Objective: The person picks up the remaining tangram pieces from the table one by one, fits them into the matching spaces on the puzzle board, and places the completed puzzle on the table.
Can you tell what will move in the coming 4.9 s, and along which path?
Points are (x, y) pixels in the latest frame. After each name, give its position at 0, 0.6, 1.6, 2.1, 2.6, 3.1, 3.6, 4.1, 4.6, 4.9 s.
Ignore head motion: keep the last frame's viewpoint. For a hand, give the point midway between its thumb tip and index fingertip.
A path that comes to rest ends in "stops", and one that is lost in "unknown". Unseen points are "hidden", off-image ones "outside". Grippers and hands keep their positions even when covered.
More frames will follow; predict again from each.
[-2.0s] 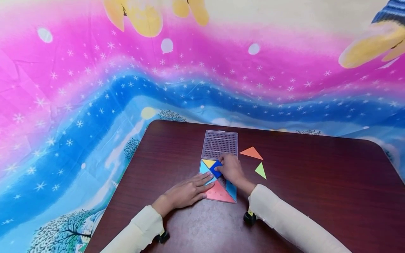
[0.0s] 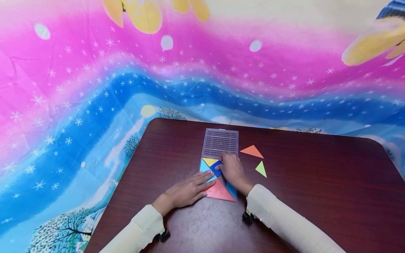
light green triangle tangram piece: (261, 169) (261, 169) (261, 169) (261, 169) (261, 167) (261, 170) (254, 171) (248, 171) (241, 170) (241, 168)
right hand: (219, 165) (220, 165) (225, 162) (257, 163) (260, 168) (260, 166) (254, 168) (248, 168) (241, 165) (241, 161)

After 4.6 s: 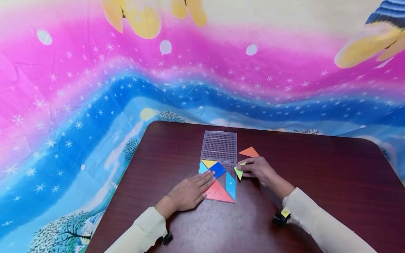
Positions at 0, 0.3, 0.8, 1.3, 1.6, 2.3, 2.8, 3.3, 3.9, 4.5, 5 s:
light green triangle tangram piece: (240, 171) (239, 169) (238, 167) (234, 168) (231, 169) (227, 174) (224, 177) stops
right hand: (240, 166) (239, 163) (239, 161) (237, 162) (235, 162) (231, 169) (227, 172) (226, 174) stops

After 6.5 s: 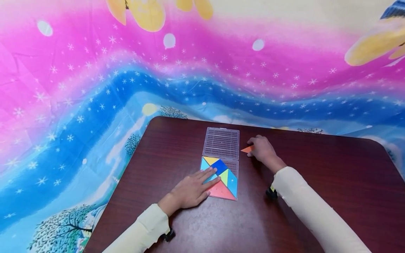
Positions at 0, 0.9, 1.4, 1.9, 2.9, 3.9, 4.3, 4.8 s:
orange triangle tangram piece: (250, 150) (250, 148) (251, 150) (245, 155) (236, 154) (233, 163) stops
right hand: (250, 149) (252, 149) (252, 145) (245, 149) (238, 150) (234, 159) (231, 161) (231, 162)

